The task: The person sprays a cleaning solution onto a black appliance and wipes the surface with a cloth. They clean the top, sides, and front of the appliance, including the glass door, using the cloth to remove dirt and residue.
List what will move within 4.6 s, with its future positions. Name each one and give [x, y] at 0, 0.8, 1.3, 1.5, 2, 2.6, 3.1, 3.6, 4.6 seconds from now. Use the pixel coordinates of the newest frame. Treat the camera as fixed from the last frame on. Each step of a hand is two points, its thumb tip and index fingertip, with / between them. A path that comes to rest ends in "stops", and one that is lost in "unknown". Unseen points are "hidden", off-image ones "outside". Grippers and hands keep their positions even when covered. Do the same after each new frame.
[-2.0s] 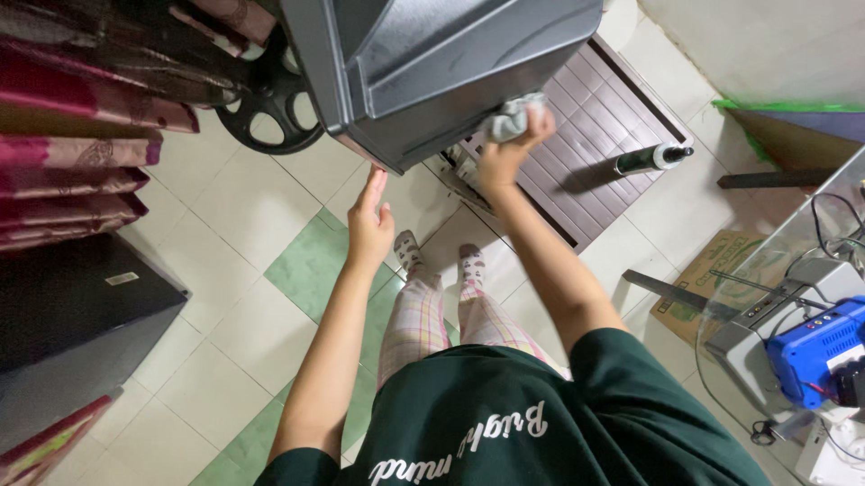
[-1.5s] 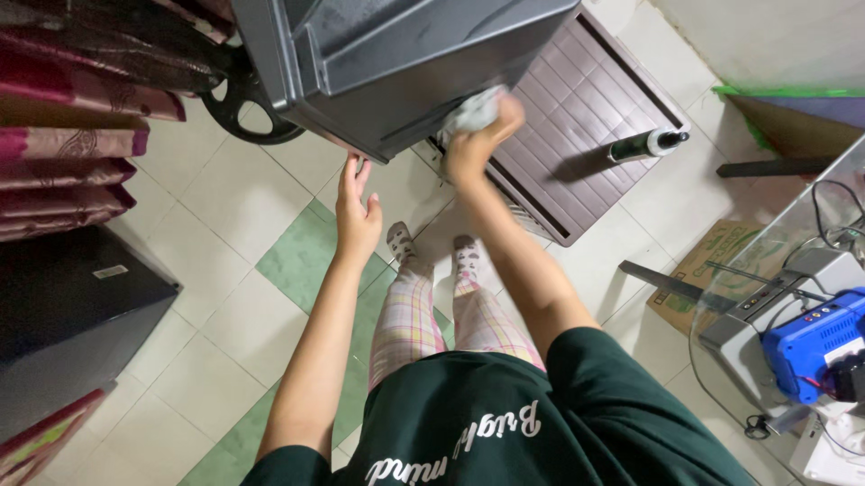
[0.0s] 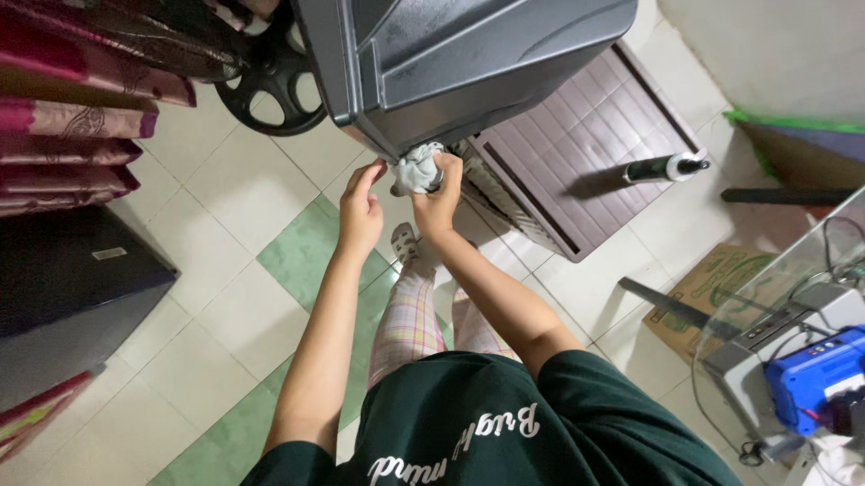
light grey cleaning cloth: [418, 169] [435, 162] [477, 134] [525, 112] [533, 121] [530, 121] [567, 84] [572, 97] [564, 94]
left hand: [367, 201]/[382, 163] [366, 198]/[376, 162] [366, 198]/[378, 161] [363, 200]/[376, 164] [370, 202]/[379, 160] [372, 200]/[347, 159] [425, 205]/[412, 171] [522, 180]/[556, 165] [504, 104]/[535, 81]
right hand: [411, 175]/[433, 159] [446, 165]/[464, 157] [511, 110]/[490, 109] [551, 84]/[522, 86] [555, 113]/[532, 106] [530, 129]/[564, 97] [551, 101]/[568, 46] [552, 137]/[567, 77] [584, 64]/[558, 73]

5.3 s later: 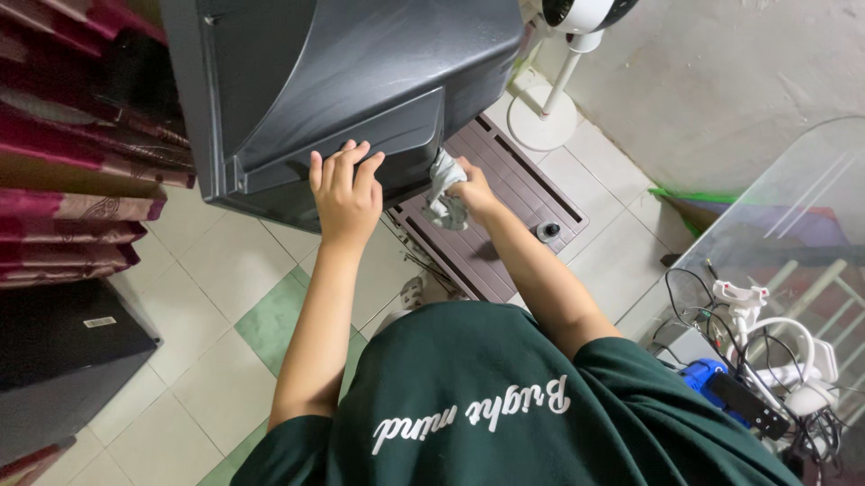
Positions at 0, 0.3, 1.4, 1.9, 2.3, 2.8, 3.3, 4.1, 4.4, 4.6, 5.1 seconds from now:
light grey cleaning cloth: [446, 189] [447, 151] [327, 139] [415, 124] [387, 123] [411, 111] [328, 68] [305, 45] [275, 76] outside [270, 99]
left hand: [365, 172]/[379, 155] [358, 183]/[371, 167] [220, 212]/[220, 162] [235, 193]/[206, 167] [219, 212]/[215, 162] [224, 168]/[229, 150] [242, 57]/[222, 15] [196, 52]/outside [182, 100]/[224, 41] [190, 93]/[224, 39] [169, 106]/[202, 45]
right hand: [448, 190]/[440, 171] [451, 157]/[446, 133] [331, 170]/[309, 137] [427, 164]/[407, 118] [372, 119]/[385, 116] [404, 146]/[401, 115] [316, 107]/[319, 67] [277, 81]/[279, 34] [262, 100]/[248, 76] outside [258, 132]/[240, 108]

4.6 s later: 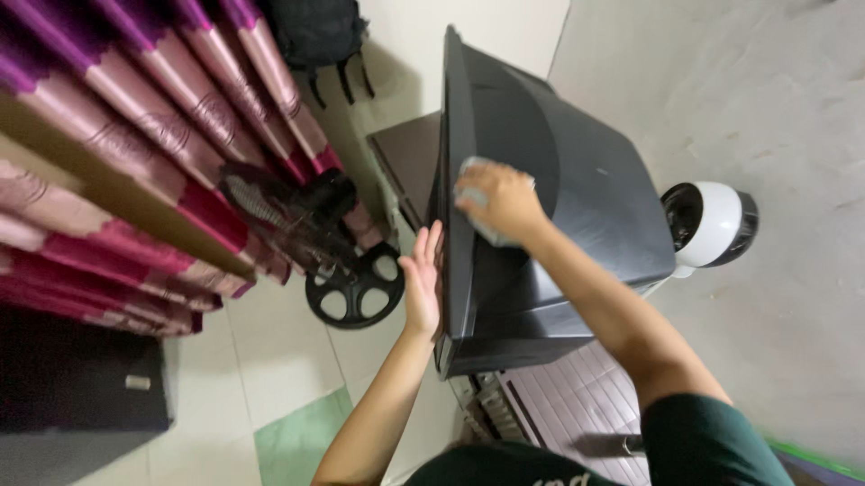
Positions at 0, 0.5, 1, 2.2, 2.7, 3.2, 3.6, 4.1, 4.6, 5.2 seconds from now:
light grey cleaning cloth: [489, 200] [467, 286] [476, 179] [486, 275] [483, 273] [588, 229] [505, 283] [591, 265] [494, 275] [586, 245]
left hand: [401, 261]/[428, 224] [378, 264]/[410, 223] [377, 265]/[401, 226] [434, 254]/[433, 207] [433, 257]/[430, 208] [444, 252]/[449, 212] [462, 288]/[440, 257] [418, 275]/[411, 266] [417, 277]/[415, 260] [446, 275]/[444, 241]
right hand: [460, 204]/[461, 185] [447, 306]/[441, 285] [442, 171]/[445, 156] [468, 274]/[477, 254] [456, 283]/[475, 270] [584, 209]/[602, 201] [481, 303]/[494, 277] [582, 251]/[595, 244] [474, 302]/[471, 284] [573, 227]/[591, 221]

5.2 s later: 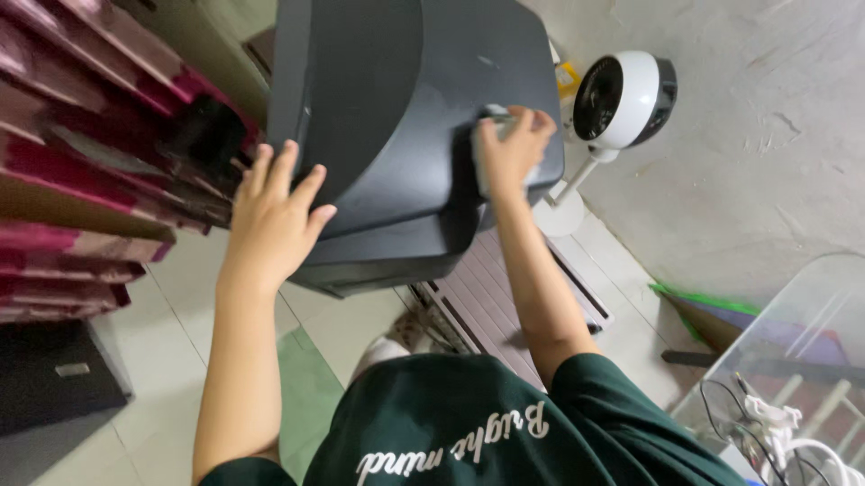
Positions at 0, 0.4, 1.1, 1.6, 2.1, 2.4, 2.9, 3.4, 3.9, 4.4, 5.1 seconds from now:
light grey cleaning cloth: [500, 146] [429, 156] [431, 141] [564, 138] [423, 134] [578, 172] [500, 125] [382, 140] [377, 199] [469, 98] [522, 172]
left hand: [331, 212]/[322, 173] [358, 175]/[342, 128] [362, 167]/[332, 116] [353, 153]/[319, 109] [330, 148]/[317, 111] [324, 152]/[316, 111] [333, 157]/[325, 118] [331, 154]/[331, 114] [325, 156]/[327, 113] [337, 178]/[320, 134] [370, 283]/[356, 227]
right hand: [482, 127]/[502, 117] [413, 163]/[418, 142] [408, 153]/[412, 146] [551, 115]/[590, 98] [427, 143]/[418, 116] [576, 155]/[592, 145] [481, 110]/[507, 91] [358, 140]/[349, 114] [343, 222]/[343, 198] [460, 86]/[472, 69] [512, 168]/[525, 158]

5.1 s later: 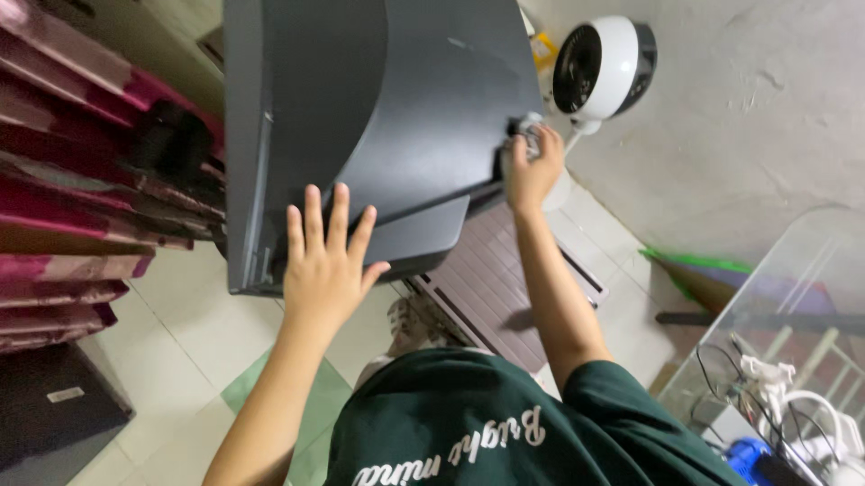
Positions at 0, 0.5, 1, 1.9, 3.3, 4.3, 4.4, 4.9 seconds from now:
light grey cleaning cloth: [528, 143] [453, 150] [422, 203] [450, 210] [488, 211] [527, 176] [507, 192] [524, 184]
left hand: [387, 264]/[369, 207] [349, 235]/[349, 222] [356, 238]/[361, 223] [384, 235]/[389, 223] [421, 263]/[427, 240] [425, 253]/[433, 233] [426, 251]/[434, 231] [423, 258]/[437, 240]
right hand: [519, 140]/[531, 128] [445, 154]/[456, 134] [402, 228]/[402, 196] [447, 221]/[441, 207] [486, 207]/[505, 202] [545, 175]/[544, 167] [509, 189]/[528, 186] [541, 181]/[546, 169]

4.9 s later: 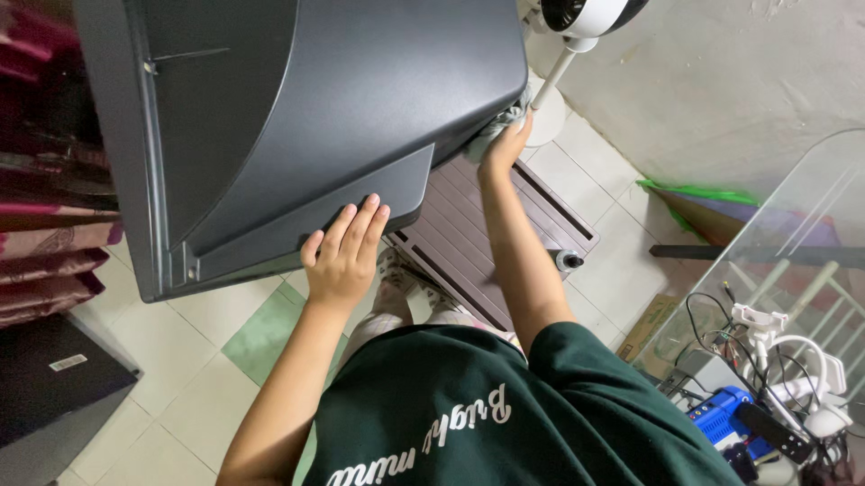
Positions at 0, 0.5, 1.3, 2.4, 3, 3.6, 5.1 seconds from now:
light grey cleaning cloth: [500, 126] [458, 149] [479, 140] [431, 211] [417, 225] [438, 206] [282, 266]
left hand: [367, 226]/[381, 206] [364, 274]/[378, 260] [344, 276]/[358, 254] [277, 310]/[259, 312] [250, 317]/[232, 289] [272, 303]/[261, 268] [203, 320]/[198, 280]
right hand: [518, 120]/[524, 105] [472, 140]/[488, 126] [502, 127]/[484, 118] [444, 189]/[414, 185] [432, 201]/[405, 192] [443, 206]/[437, 196] [261, 281]/[273, 268]

